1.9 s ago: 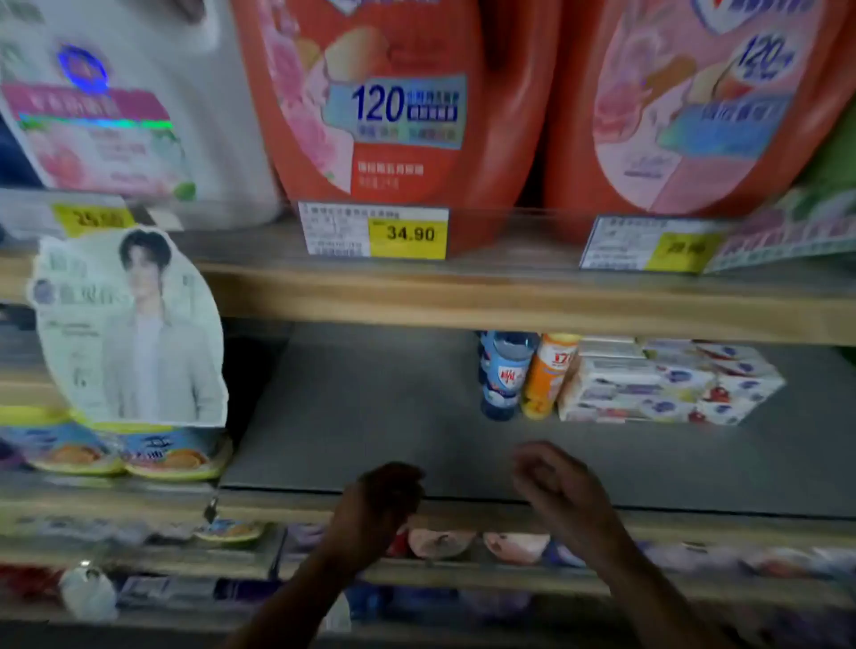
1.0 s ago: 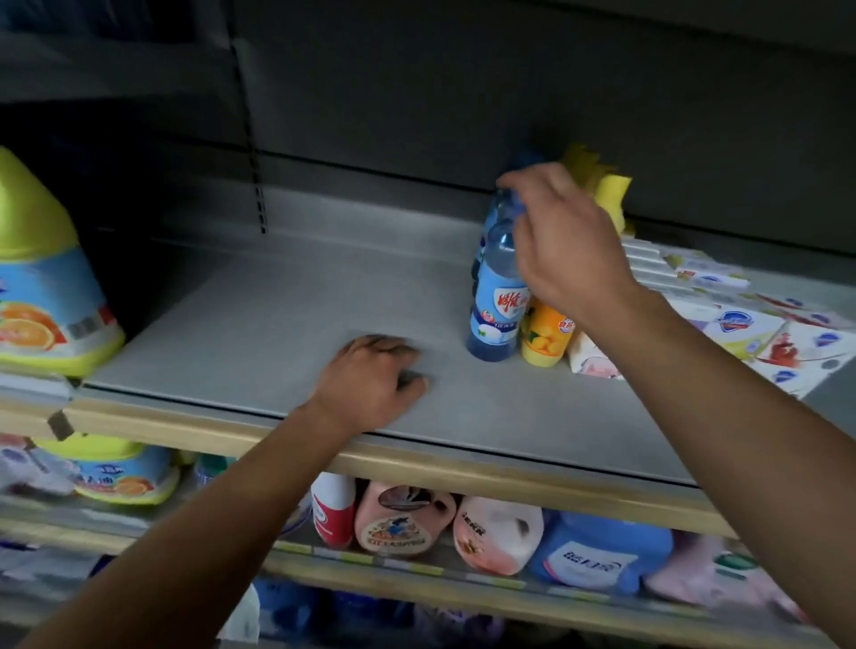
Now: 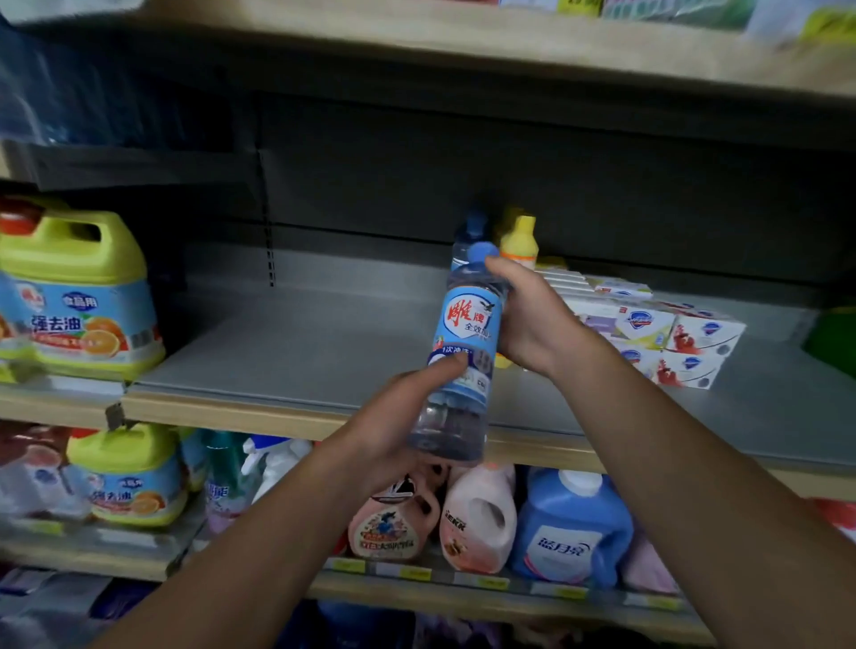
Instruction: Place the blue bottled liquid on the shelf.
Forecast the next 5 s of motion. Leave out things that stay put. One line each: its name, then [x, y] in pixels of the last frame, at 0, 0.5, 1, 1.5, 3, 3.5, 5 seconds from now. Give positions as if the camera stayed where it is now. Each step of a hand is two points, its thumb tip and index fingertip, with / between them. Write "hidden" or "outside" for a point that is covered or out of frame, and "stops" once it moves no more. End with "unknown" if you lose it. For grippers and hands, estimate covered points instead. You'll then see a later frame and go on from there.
blue dish soap bottle: [464, 352] [481, 348] [472, 350] [475, 366] [389, 278] [389, 257] [400, 244]
blue dish soap bottle: [465, 249] [465, 249] [465, 249] [465, 249] [465, 249] [465, 249] [452, 274]
left hand: [477, 368]/[486, 386] [500, 399]/[463, 362] [442, 349]/[501, 373] [484, 367]/[492, 379] [392, 316]/[373, 292] [389, 283]/[374, 267] [443, 301]/[430, 287]
right hand: [474, 269]/[458, 277] [469, 282]/[490, 284] [495, 287]/[470, 290] [469, 298]/[463, 310] [405, 365]/[412, 344] [405, 362]/[410, 340] [408, 367]/[412, 347]

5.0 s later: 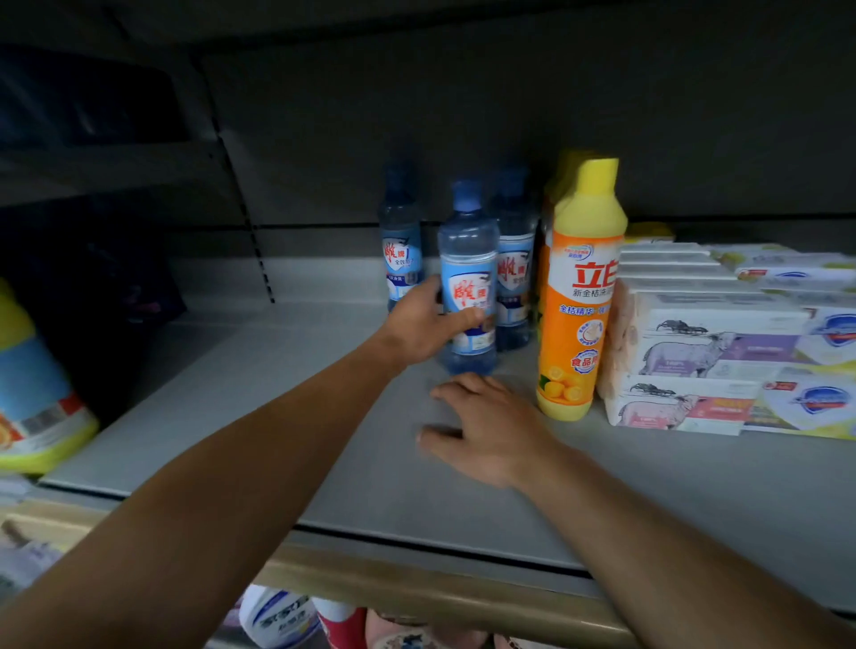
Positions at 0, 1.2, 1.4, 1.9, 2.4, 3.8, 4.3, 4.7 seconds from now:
blue dish soap bottle: [468, 284] [322, 492] [312, 470] [269, 452] [298, 431] [344, 354] [371, 280] [391, 262]
left hand: [470, 315]/[453, 293] [340, 403]/[400, 441] [332, 447]/[353, 440] [326, 458]/[366, 423] [379, 462]/[343, 418] [381, 412]/[358, 370] [396, 320]/[369, 301] [409, 300]/[383, 285]
right hand: [418, 429]/[430, 388] [396, 322]/[376, 362] [399, 297]/[393, 313] [378, 226]/[350, 266] [336, 244]/[381, 265] [399, 338]/[406, 299] [427, 414]/[440, 376] [428, 415]/[440, 377]

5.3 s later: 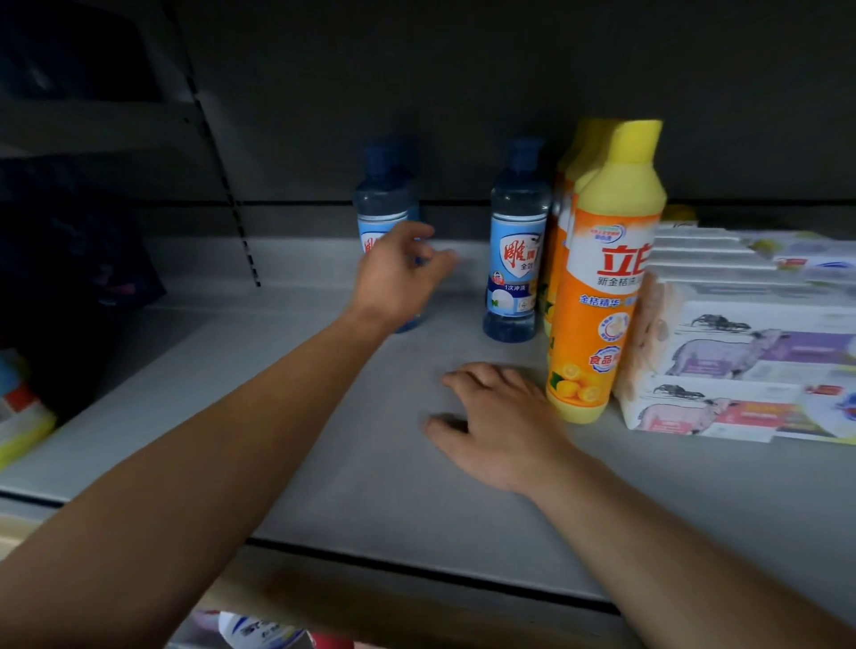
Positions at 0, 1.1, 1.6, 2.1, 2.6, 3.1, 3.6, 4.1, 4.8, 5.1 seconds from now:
blue dish soap bottle: [516, 248] [349, 319] [344, 376] [396, 494] [362, 381] [375, 401] [370, 474] [340, 335] [343, 314] [360, 277]
left hand: [444, 252]/[425, 232] [362, 330]/[369, 317] [402, 480]/[392, 425] [384, 471]/[447, 467] [401, 505]/[318, 413] [415, 488]/[374, 436] [289, 471]/[431, 473] [391, 440]/[361, 378] [363, 388]/[340, 347] [382, 334]/[355, 296]
right hand: [425, 414]/[439, 371] [437, 413]/[446, 382] [345, 261]/[329, 236] [398, 324]/[364, 379] [328, 204]/[398, 229] [342, 228]/[391, 254] [371, 310]/[357, 362] [229, 250]/[281, 158] [424, 389]/[444, 342] [425, 414]/[439, 373]

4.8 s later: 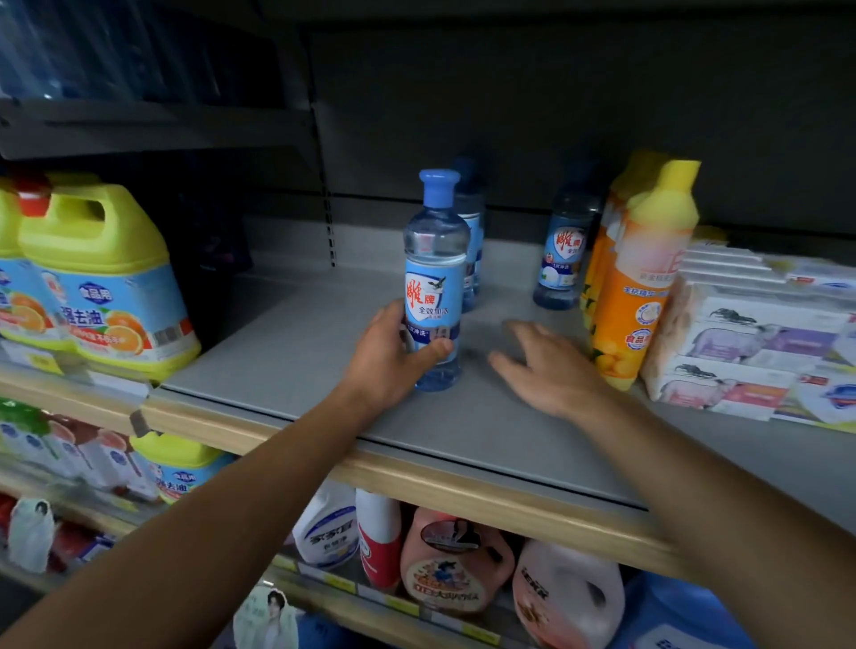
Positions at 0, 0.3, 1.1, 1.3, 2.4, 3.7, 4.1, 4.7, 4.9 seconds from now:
blue dish soap bottle: [435, 286] [439, 262] [439, 248] stops
blue dish soap bottle: [566, 244] [566, 244] [566, 244] [566, 244] [494, 276] [486, 335] [471, 366] [474, 389] [475, 382]
left hand: [445, 344]/[430, 312] [455, 309]/[434, 277] [558, 241]/[533, 223] [571, 248]/[541, 239] [498, 301]/[482, 287] [504, 415]/[454, 366] [468, 382]/[508, 404] [490, 340]/[529, 368] [485, 329]/[528, 356]
right hand: [490, 352]/[504, 320] [486, 373]/[495, 346] [489, 375]/[495, 347] [489, 375]/[495, 348] [519, 355]/[525, 361] [476, 251]/[494, 261] [514, 266]/[482, 280] [481, 274]/[453, 310] [481, 265]/[454, 301]

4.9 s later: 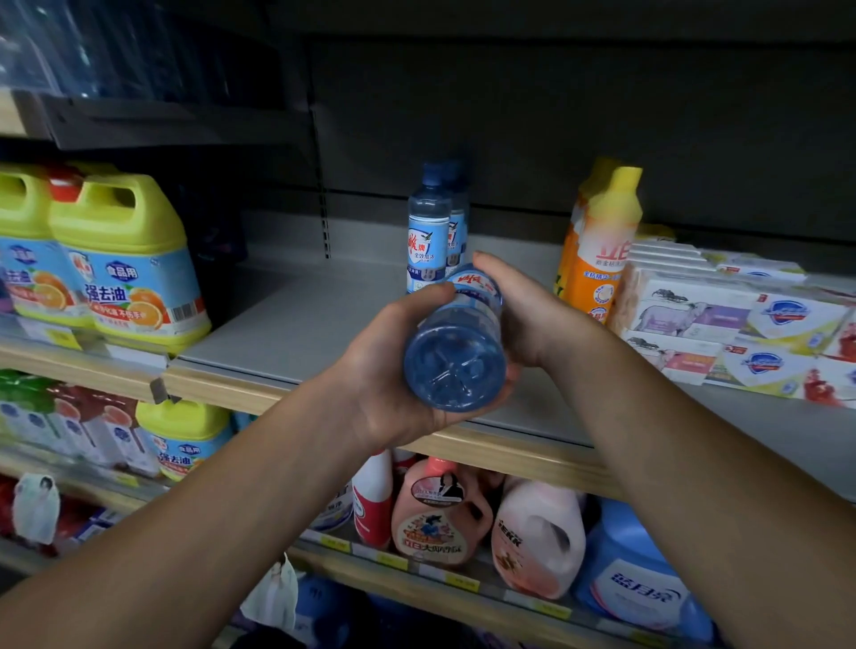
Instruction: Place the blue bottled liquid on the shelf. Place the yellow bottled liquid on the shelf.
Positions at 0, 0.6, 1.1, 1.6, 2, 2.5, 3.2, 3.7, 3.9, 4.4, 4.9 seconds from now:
blue dish soap bottle: [428, 241] [429, 242] [429, 243] [431, 243] [437, 244] [447, 248] stops
blue dish soap bottle: [459, 341] [418, 286] [387, 261] [386, 259] [385, 258] [393, 258] [421, 253] stops
left hand: [467, 290]/[501, 318] [440, 334]/[413, 297] [404, 302]/[386, 282] [403, 299]/[387, 279] [402, 298]/[386, 278] [408, 315]/[394, 282] [437, 299]/[413, 271] [414, 280]/[411, 269] [415, 285]/[408, 273] [404, 282]/[398, 275] [588, 324]/[557, 302]
right hand: [464, 250]/[441, 282] [407, 243]/[416, 201] [432, 171]/[449, 147] [430, 172]/[439, 157] [444, 175]/[444, 155] [450, 226]/[469, 206] [434, 314]/[445, 273] [429, 326]/[444, 275] [429, 326]/[445, 276] [454, 342]/[466, 312] [633, 411]/[647, 402]

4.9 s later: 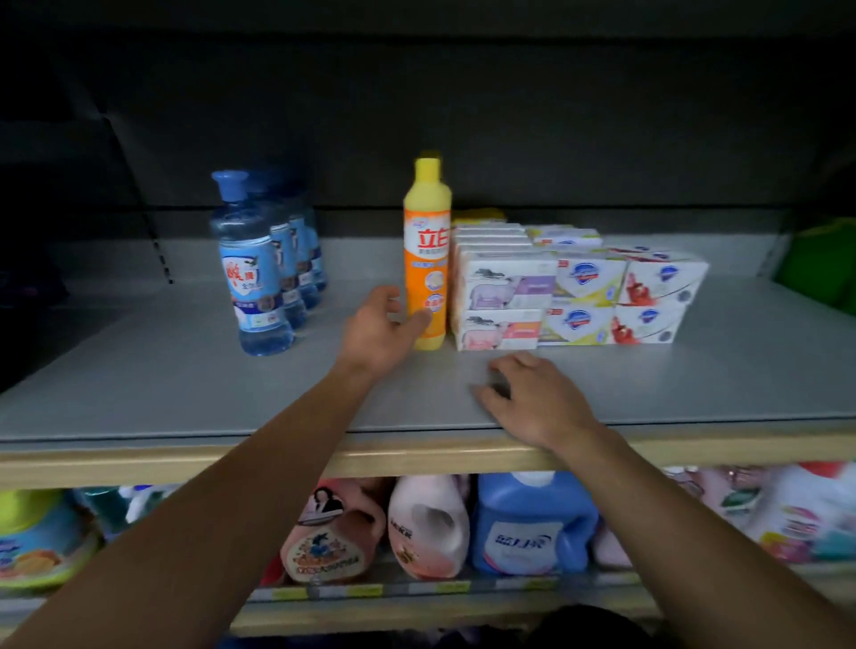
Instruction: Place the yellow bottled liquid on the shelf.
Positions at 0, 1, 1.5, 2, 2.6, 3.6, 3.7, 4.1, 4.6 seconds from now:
yellow dish soap bottle with orange label: [428, 257] [426, 299] [430, 341] [394, 320] [377, 319] [346, 295] [351, 294] [361, 289] [358, 237]
left hand: [426, 311]/[400, 294] [436, 357]/[422, 331] [424, 317]/[445, 345] [399, 383]/[384, 351] [383, 377]/[355, 347] [365, 367]/[350, 331] [370, 366]/[355, 330] [270, 376]/[260, 348] [248, 363]/[234, 354]
right hand: [476, 386]/[493, 373] [436, 238]/[441, 216] [412, 263]/[406, 285] [386, 214]/[398, 229] [353, 207]/[374, 231] [319, 255]/[323, 182] [323, 256]/[330, 192] [327, 355]/[355, 300] [333, 283]/[355, 262]

